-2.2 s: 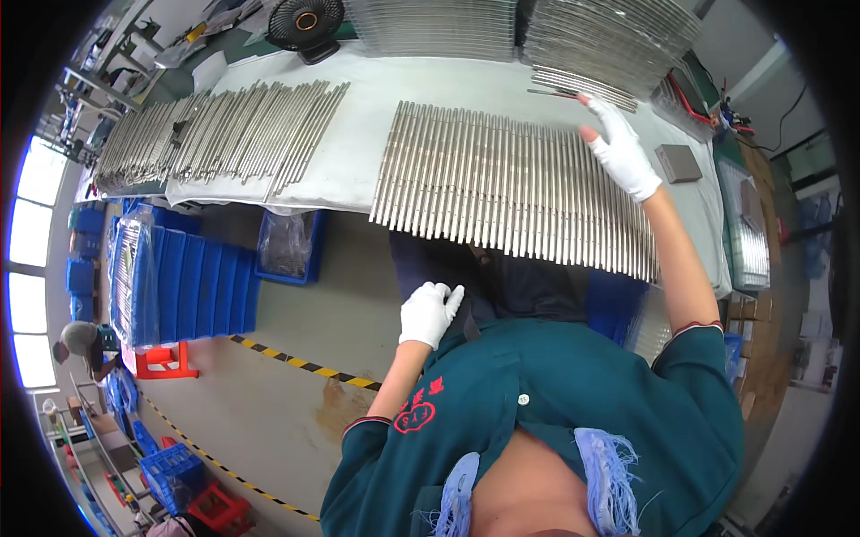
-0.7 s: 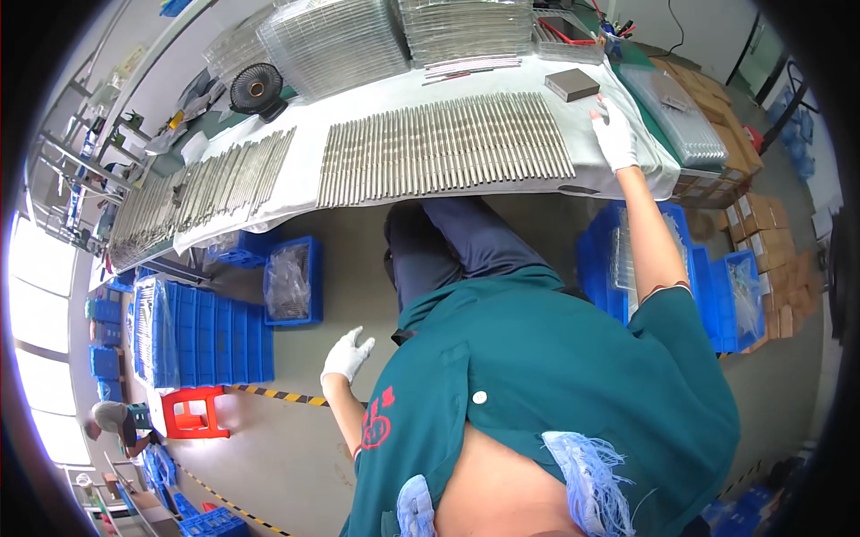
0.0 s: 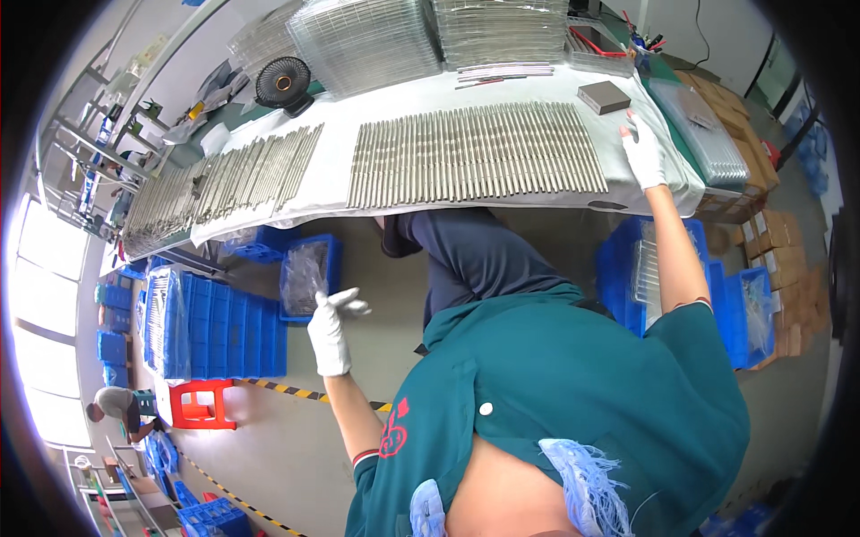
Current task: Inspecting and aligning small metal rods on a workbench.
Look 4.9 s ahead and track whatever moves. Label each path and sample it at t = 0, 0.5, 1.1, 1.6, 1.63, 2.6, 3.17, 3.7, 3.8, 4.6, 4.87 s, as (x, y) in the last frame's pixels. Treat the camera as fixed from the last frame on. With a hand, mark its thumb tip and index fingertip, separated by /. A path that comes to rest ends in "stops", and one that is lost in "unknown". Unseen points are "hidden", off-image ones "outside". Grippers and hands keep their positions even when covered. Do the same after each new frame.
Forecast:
batch of shiny metal rods: (554, 149) (554, 149) (557, 142) (515, 118) (508, 117) (424, 98) stops
batch of shiny metal rods: (384, 162) (384, 162) (384, 162) (384, 162) (384, 162) (388, 171) (391, 177) stops
left hand: (318, 295)/(354, 293) (294, 227)/(313, 221) (314, 142)/(332, 138) (323, 139)/(340, 138) (325, 139)/(341, 138) (324, 139)/(345, 132) (319, 136)/(347, 130) stops
right hand: (621, 129)/(627, 112) (596, 131)/(593, 109) (572, 160)/(557, 134) (503, 162)/(482, 132) (494, 163)/(474, 133) (358, 88)/(347, 111) (350, 131)/(352, 109) (362, 180)/(348, 132) (361, 176)/(349, 130) (434, 101)/(432, 101) (437, 100)/(441, 100)

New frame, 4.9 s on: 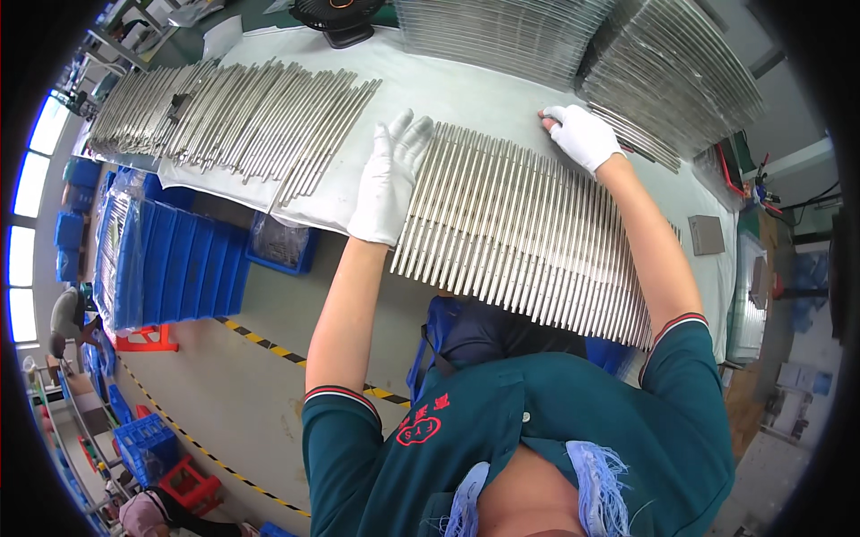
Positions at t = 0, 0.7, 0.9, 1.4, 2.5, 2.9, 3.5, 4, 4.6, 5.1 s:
batch of shiny metal rods: (621, 266) (621, 266) (621, 266) (621, 266) (621, 266) (621, 266) (621, 266) (621, 266) (675, 281) (676, 290)
right hand: (545, 121)/(544, 117) (546, 134)/(544, 130) (544, 139)/(545, 135) (539, 146)/(537, 138) (551, 130)/(553, 113) (535, 130)/(538, 115) (447, 210)/(454, 135) (452, 211)/(451, 145) (551, 252)/(546, 199) (650, 275)/(661, 225)

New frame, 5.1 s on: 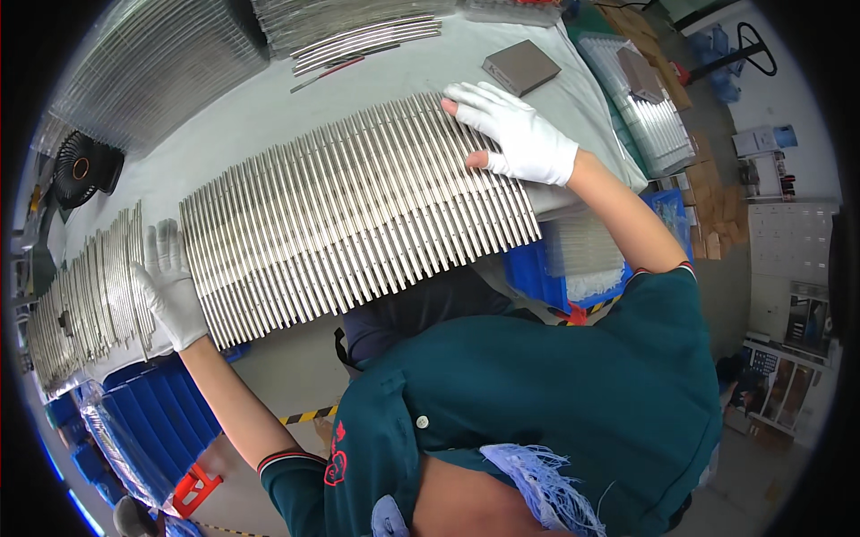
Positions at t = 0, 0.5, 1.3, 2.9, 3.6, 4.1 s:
batch of shiny metal rods: (464, 175) (442, 179) (367, 189) (450, 176) (465, 178) (463, 174)
left hand: (130, 268)/(153, 227) (134, 262)/(159, 223) (137, 260)/(167, 211) (128, 279)/(156, 235) (130, 281)/(157, 236) (135, 274)/(161, 230)
right hand: (463, 163)/(443, 101) (430, 199)/(398, 146) (225, 300)/(181, 245) (504, 246)/(461, 180) (467, 276)/(411, 229) (395, 296)/(335, 254)

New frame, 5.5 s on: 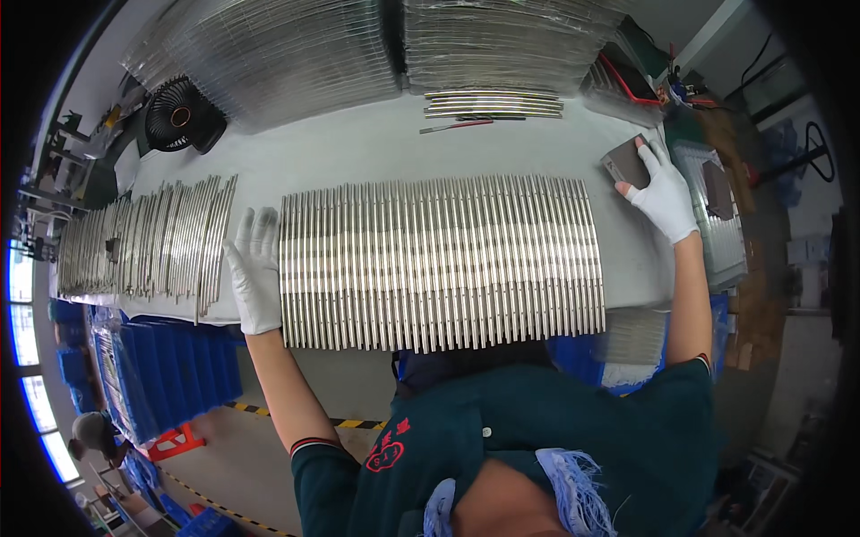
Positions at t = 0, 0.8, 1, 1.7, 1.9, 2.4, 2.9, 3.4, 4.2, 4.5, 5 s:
grey rectangular block: (628, 164) (657, 167) stops
batch of shiny metal rods: (546, 255) (543, 256) (549, 256) (553, 257) (554, 257) (556, 256) (554, 256) (557, 256) (564, 257) (588, 256) (599, 247)
right hand: (621, 185)/(640, 139) (538, 322)/(513, 263) (553, 322)/(527, 264) (546, 335)/(523, 280) (545, 335)/(518, 281) (546, 328)/(515, 279) (535, 260)/(508, 233) unknown

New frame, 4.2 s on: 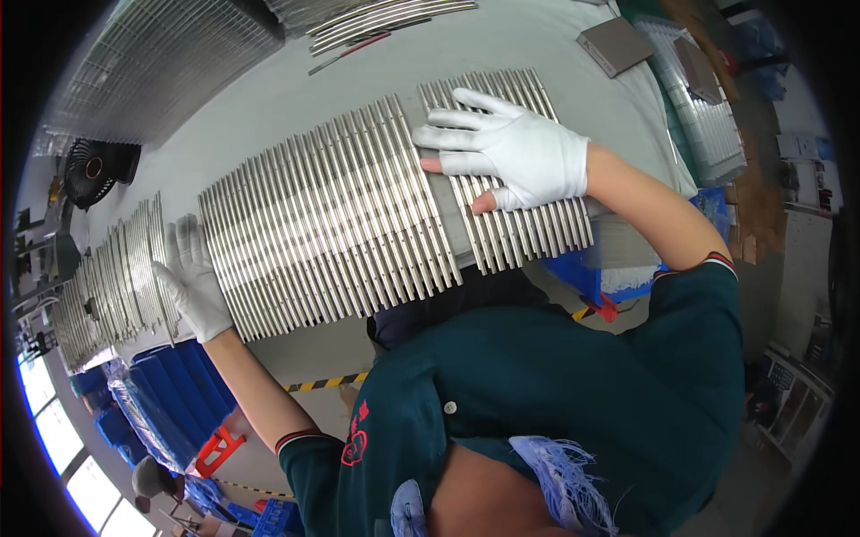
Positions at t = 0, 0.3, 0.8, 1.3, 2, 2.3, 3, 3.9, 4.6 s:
batch of shiny metal rods: (511, 168) (543, 161) (549, 144) stops
right hand: (471, 215)/(427, 159) (555, 209)/(507, 146) (373, 307)/(309, 254) (391, 300)/(330, 254) (389, 302)/(329, 260) (358, 273)/(306, 225) (341, 237)/(300, 207) (342, 229)/(301, 203) (361, 223)/(317, 193)

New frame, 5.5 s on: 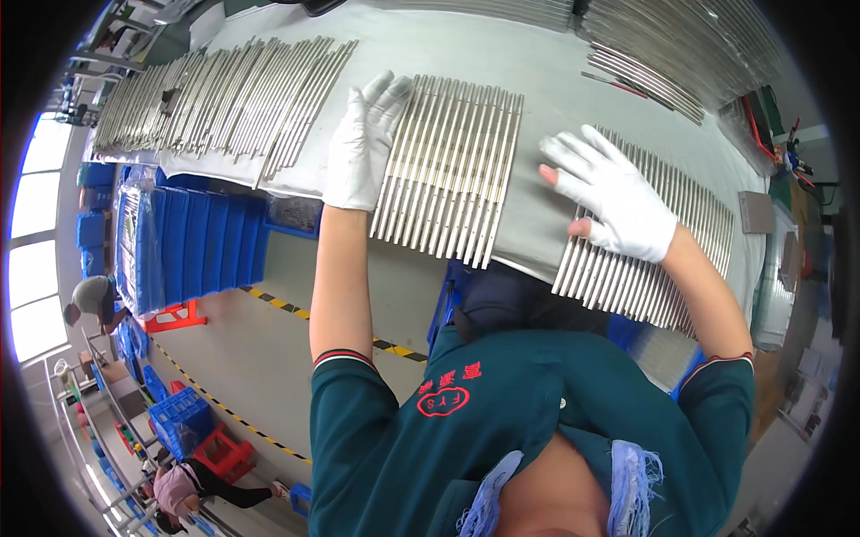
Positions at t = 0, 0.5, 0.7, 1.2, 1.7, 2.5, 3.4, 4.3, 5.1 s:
batch of shiny metal rods: (450, 170) (455, 170) (459, 170) (470, 173) (467, 174) hidden (480, 177) (492, 179) (493, 179)
left hand: (350, 88)/(389, 76) (287, 122)/(328, 91) (294, 115)/(337, 86) unknown
right hand: (565, 232)/(546, 166) (410, 213)/(383, 163) (417, 215)/(390, 166) (441, 220)/(412, 171) (439, 208)/(412, 160) unknown

